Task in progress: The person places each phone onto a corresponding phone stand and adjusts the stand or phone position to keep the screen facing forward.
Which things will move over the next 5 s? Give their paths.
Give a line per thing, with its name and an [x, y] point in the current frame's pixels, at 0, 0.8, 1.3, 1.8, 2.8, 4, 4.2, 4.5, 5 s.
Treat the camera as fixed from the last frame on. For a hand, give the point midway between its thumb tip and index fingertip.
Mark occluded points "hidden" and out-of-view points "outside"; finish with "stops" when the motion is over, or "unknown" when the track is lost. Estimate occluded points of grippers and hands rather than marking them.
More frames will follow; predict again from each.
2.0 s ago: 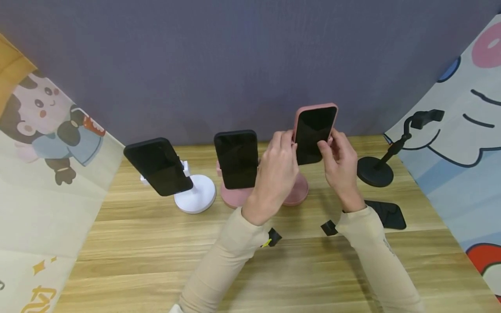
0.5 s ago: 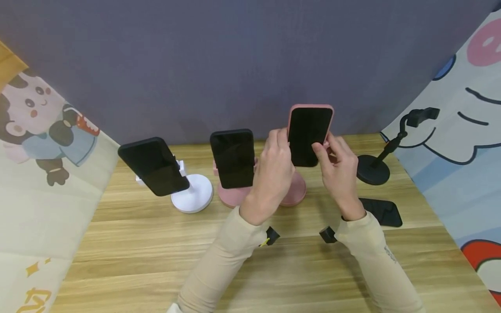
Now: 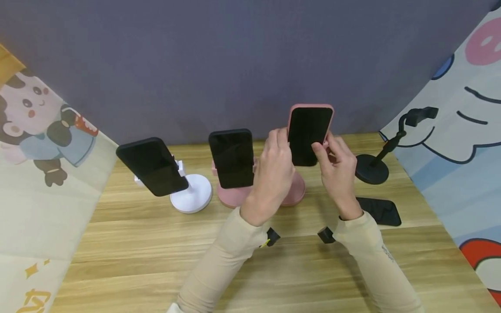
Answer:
black phone stand: [391, 145] [391, 145] [391, 145] [391, 145] [391, 145] [391, 146] [389, 146] [380, 149] [364, 154]
left hand: [288, 140] [292, 148] [293, 159] [293, 173] [303, 202] [306, 216] [307, 217] [308, 218] [311, 218]
right hand: [320, 136] [319, 143] [320, 155] [318, 164] [323, 177] [365, 171] [363, 173] [353, 178] [337, 183]

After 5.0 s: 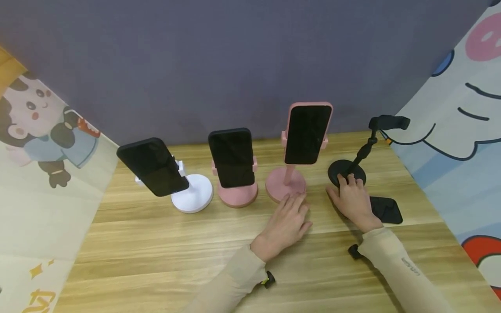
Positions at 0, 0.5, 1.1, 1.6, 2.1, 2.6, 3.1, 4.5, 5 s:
black phone stand: [364, 152] [349, 156] [343, 159] stops
left hand: [313, 217] [313, 216] [316, 212] [318, 210] [324, 204] [328, 204] [327, 205] [324, 211] [316, 217]
right hand: [338, 182] [326, 187] [320, 190] [321, 191] [353, 166] [387, 131] [384, 131] [363, 156] [353, 176]

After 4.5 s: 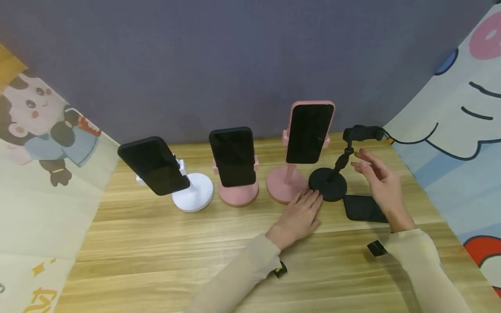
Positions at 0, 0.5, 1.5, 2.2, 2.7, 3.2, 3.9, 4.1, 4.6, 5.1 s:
black phone: [370, 209] [370, 209] [370, 206] [368, 208] [354, 212] [334, 215] [310, 217] [305, 217] [296, 213] [296, 213]
left hand: [325, 210] [317, 217] [290, 225] [277, 226] [277, 226] [282, 226] [290, 227] [292, 227] [296, 225] [293, 222]
right hand: [365, 156] [355, 175] [357, 204] [355, 211] [341, 213] [322, 213] [306, 211] [305, 208] [306, 202] [313, 194]

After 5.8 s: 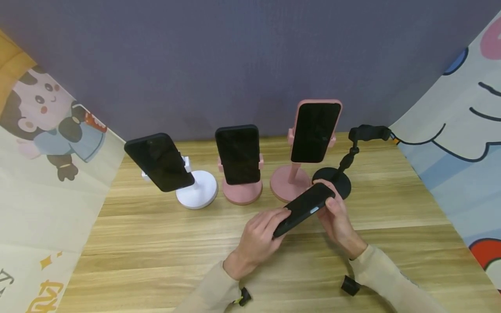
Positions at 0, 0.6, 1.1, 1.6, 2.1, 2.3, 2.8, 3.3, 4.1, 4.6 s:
black phone: [304, 210] [301, 212] [289, 216] [281, 219] [277, 217] [278, 216] [279, 214] [282, 210] [287, 208] [288, 208]
left hand: [291, 221] [289, 221] [287, 223] [282, 222] [279, 218] [280, 218] [282, 214] [288, 213] [280, 216] [281, 216]
right hand: [324, 190] [322, 192] [317, 191] [309, 198] [303, 201] [298, 203] [287, 210] [285, 208] [298, 200] [302, 201]

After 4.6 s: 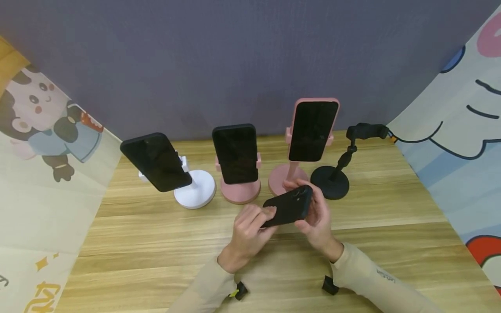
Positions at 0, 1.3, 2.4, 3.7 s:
black phone: [287, 207] [333, 189] [372, 162] [385, 126]
left hand: [279, 216] [319, 209] [342, 169] [365, 128]
right hand: [300, 200] [340, 176] [383, 142] [391, 104]

